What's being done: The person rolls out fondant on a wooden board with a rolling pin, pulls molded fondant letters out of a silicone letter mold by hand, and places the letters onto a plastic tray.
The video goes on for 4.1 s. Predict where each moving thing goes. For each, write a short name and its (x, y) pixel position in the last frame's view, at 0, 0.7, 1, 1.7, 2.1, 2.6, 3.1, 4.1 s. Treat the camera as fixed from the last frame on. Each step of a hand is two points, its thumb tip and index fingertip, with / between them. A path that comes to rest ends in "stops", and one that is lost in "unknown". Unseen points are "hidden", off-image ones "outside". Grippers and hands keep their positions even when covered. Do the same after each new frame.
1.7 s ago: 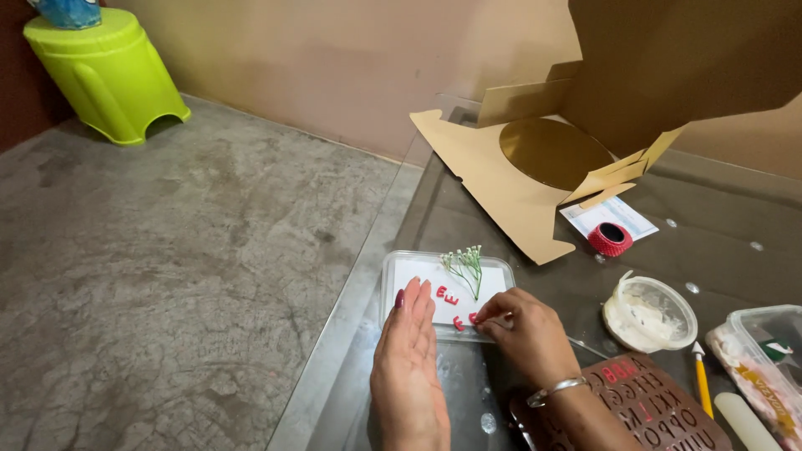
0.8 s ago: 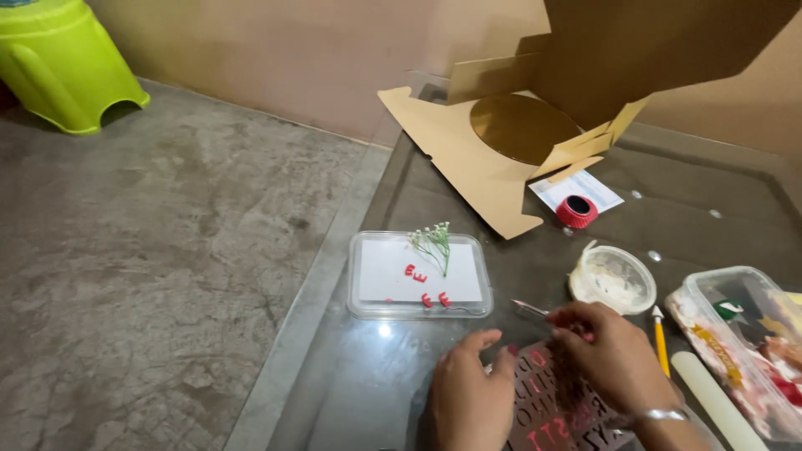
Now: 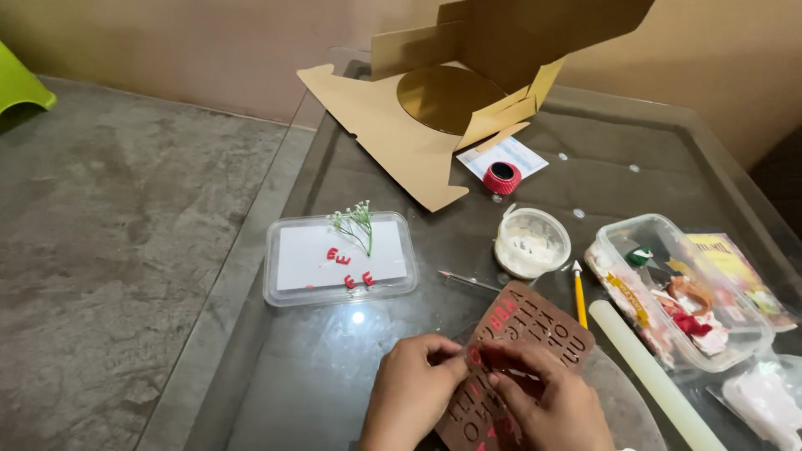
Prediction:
brown silicone letter mold: (511, 370) (492, 354) (504, 364) (504, 367) (502, 367) (502, 366) (500, 364) (495, 363)
red fondant letter I: hidden (455, 345) (458, 349) (465, 360) (469, 367) (472, 369) (472, 364) (467, 361)
red fondant letter D: (476, 356) (457, 317) (463, 333) (461, 336) hidden hidden hidden (461, 325)
red fondant letter B: (503, 313) (501, 294) (501, 300) (500, 305) (495, 305) (492, 306) (492, 303) (492, 298)
red fondant letter B: (496, 322) (493, 300) (493, 307) (491, 312) (488, 312) (485, 313) (485, 311) (485, 306)
left hand: (462, 360)/(458, 353) (447, 356)/(439, 321) (463, 372)/(448, 331) (457, 372)/(451, 366) (453, 367)/(439, 345) (459, 364)/(421, 346) (456, 365)/(412, 354) (448, 366)/(409, 357)
right hand: (493, 377)/(492, 345) (498, 369)/(492, 345) (480, 378)/(474, 340) (468, 382)/(471, 340) (470, 387)/(471, 338) (471, 381)/(476, 341) (469, 374)/(480, 353) (472, 372)/(481, 353)

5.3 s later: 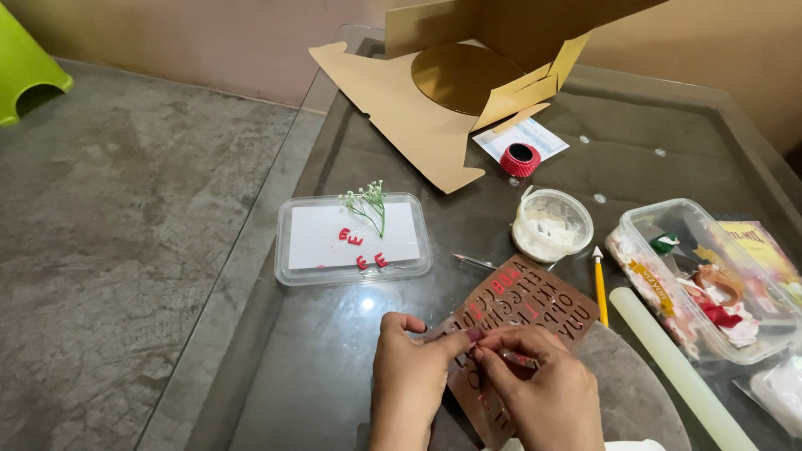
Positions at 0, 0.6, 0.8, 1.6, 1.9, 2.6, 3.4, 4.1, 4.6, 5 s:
brown silicone letter mold: (510, 345) (472, 329) (472, 329) (472, 329) (472, 329) (472, 329) (514, 339) (508, 336) stops
red fondant letter I: (477, 346) (471, 315) (425, 265) (395, 254) (396, 256) stops
red fondant letter D: (475, 312) (464, 313) (464, 313) (464, 313) (464, 313) (464, 313) (482, 331) (495, 324) (498, 322) (502, 322)
red fondant letter B: (505, 281) (501, 276) (501, 276) (501, 276) (501, 276) (497, 282) (492, 288) (479, 283) stops
red fondant letter B: (497, 287) (494, 284) (494, 284) (494, 284) hidden hidden (487, 299) (476, 293) stops
left hand: (475, 328)/(421, 333) (382, 255)/(378, 260) (317, 237)/(337, 212) (315, 253)/(318, 212) (326, 242)/(344, 220) (441, 317)/(429, 293) (461, 333)/(465, 330) (466, 340)/(474, 327) (465, 346)/(480, 330) (470, 348)/(487, 333)
right hand: (480, 348)/(487, 337) (478, 320)/(482, 320) (439, 276)/(448, 275) (401, 258)/(404, 254) (405, 257)/(405, 253) (508, 284)/(500, 276) (485, 351)/(488, 320) (510, 329)/(500, 315) (514, 331)/(501, 320) (522, 331)/(504, 321)

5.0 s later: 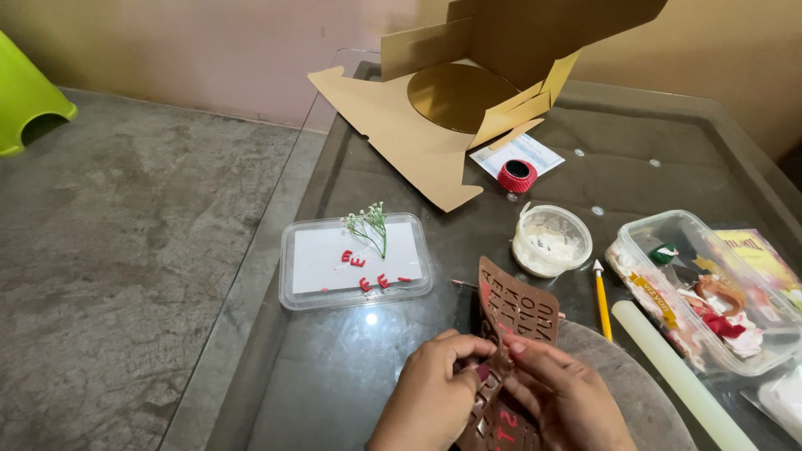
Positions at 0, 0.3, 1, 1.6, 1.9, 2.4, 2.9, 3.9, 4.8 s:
brown silicone letter mold: (508, 357) (503, 364) (490, 366) stops
red fondant letter D: (506, 341) (505, 355) (478, 357) (465, 342) (466, 342) (460, 333) (449, 295) (410, 268) (417, 273)
red fondant letter B: (486, 302) (489, 305) (483, 308) (483, 308) (483, 308) hidden hidden hidden (481, 319)
red fondant letter B: (483, 312) (485, 315) (478, 320) hidden hidden hidden hidden hidden (477, 331)
left hand: (474, 368)/(491, 353) (443, 368)/(451, 352) (457, 343)/(481, 332) (447, 339)/(463, 322) (443, 337)/(459, 322) (431, 323)/(457, 318) (356, 280)/(382, 268) (314, 284)/(369, 271) (476, 345)/(463, 338)
right hand: (527, 349)/(509, 339) (541, 344)/(512, 339) (493, 355)/(498, 288) (480, 366)/(483, 305) (482, 367)/(482, 317) (475, 360)/(474, 311) (458, 302)/(478, 249) (421, 270)/(413, 231) (513, 370)/(514, 327)

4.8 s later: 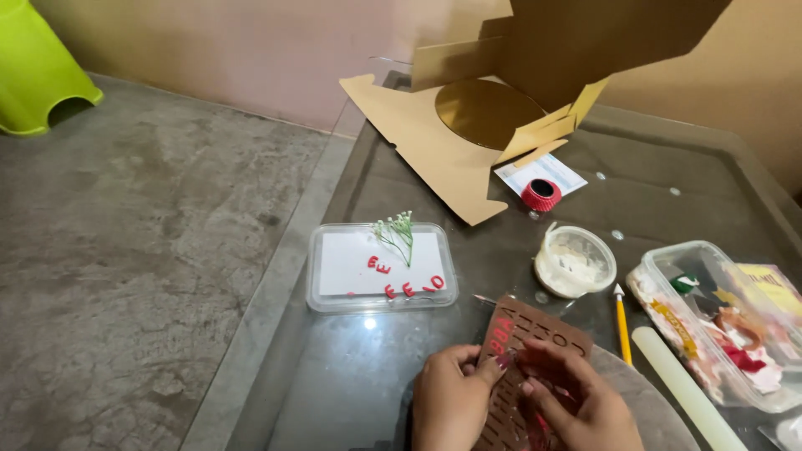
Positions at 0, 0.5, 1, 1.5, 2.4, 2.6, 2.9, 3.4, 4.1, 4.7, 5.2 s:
brown silicone letter mold: (524, 382) (532, 393) (525, 403) (522, 401) (530, 410) (529, 410) (527, 410) (524, 410) (525, 412) (516, 409) (517, 410)
red fondant letter B: (500, 336) (498, 341) (487, 340) (486, 351) (514, 374) (515, 381) (523, 380) (522, 383) (524, 390) (516, 387) (513, 388)
red fondant letter B: (496, 347) (493, 353) (482, 351) (484, 366) (501, 390) (502, 395) (506, 393) (504, 393) (503, 396) (498, 393) (496, 396)
left hand: (496, 362)/(483, 353) (489, 370)/(478, 361) (488, 369)/(461, 371) (473, 348)/(468, 362) (498, 366)/(501, 370) (502, 369)/(502, 370) (504, 369)/(502, 366) (502, 371)/(501, 365) (493, 376)/(507, 361) (489, 369)/(493, 363) (486, 369)/(490, 367)
right hand: (530, 389)/(532, 346) (523, 393)/(521, 359) (537, 392)/(533, 367) (507, 388)/(505, 356) (521, 386)/(515, 358) (527, 379)/(518, 364) (548, 378)/(522, 363) (537, 378)/(518, 363) (542, 378)/(524, 368) (532, 382)/(518, 367) (523, 381)/(513, 366)

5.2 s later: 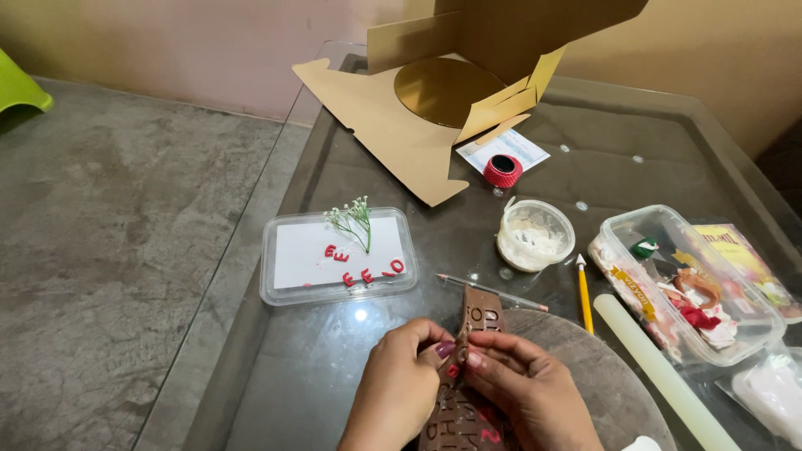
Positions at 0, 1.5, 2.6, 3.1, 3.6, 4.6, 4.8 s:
red fondant letter B: (470, 361) hidden (473, 322) (470, 328) (467, 324) (317, 270) (322, 272)
red fondant letter B: (452, 371) hidden hidden hidden (436, 358) hidden hidden
left hand: (440, 345)/(445, 342) (450, 329)/(476, 342) (439, 318)/(462, 330) (446, 326)/(465, 332) (344, 272)/(384, 264) (171, 283)/(218, 244) (203, 278)/(245, 243)
right hand: (479, 353)/(472, 339) (494, 358)/(480, 311) (484, 359)/(482, 324) (493, 360)/(483, 330) (483, 339)/(480, 320) (314, 277)/(315, 271) (324, 278)/(316, 270)

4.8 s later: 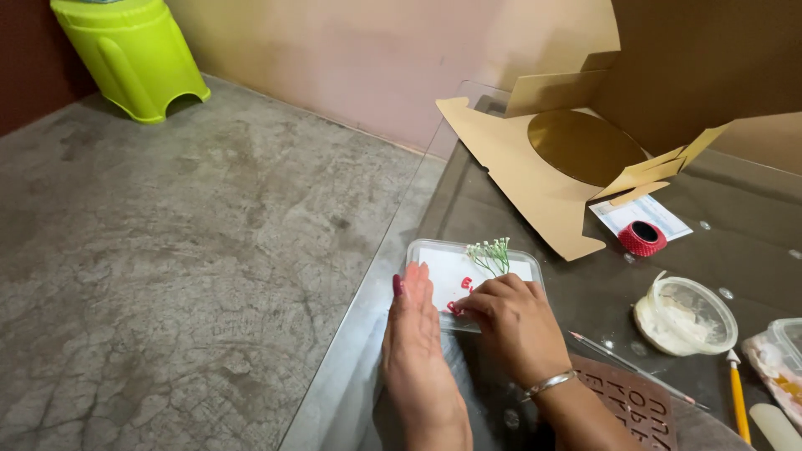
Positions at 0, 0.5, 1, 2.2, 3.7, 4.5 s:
brown silicone letter mold: (620, 416) (597, 445) outside outside outside outside
red fondant letter B: hidden (571, 429) (572, 431) (621, 439) (605, 446) (586, 426)
left hand: (392, 295)/(414, 268) (545, 384)/(539, 373) outside/(555, 439) outside/(613, 427) (582, 397)/(609, 408) (577, 410)/(591, 401)
right hand: (469, 316)/(461, 306) (591, 386)/(593, 372) outside/(599, 415) outside/(617, 425) outside/(612, 416) outside/(619, 433)

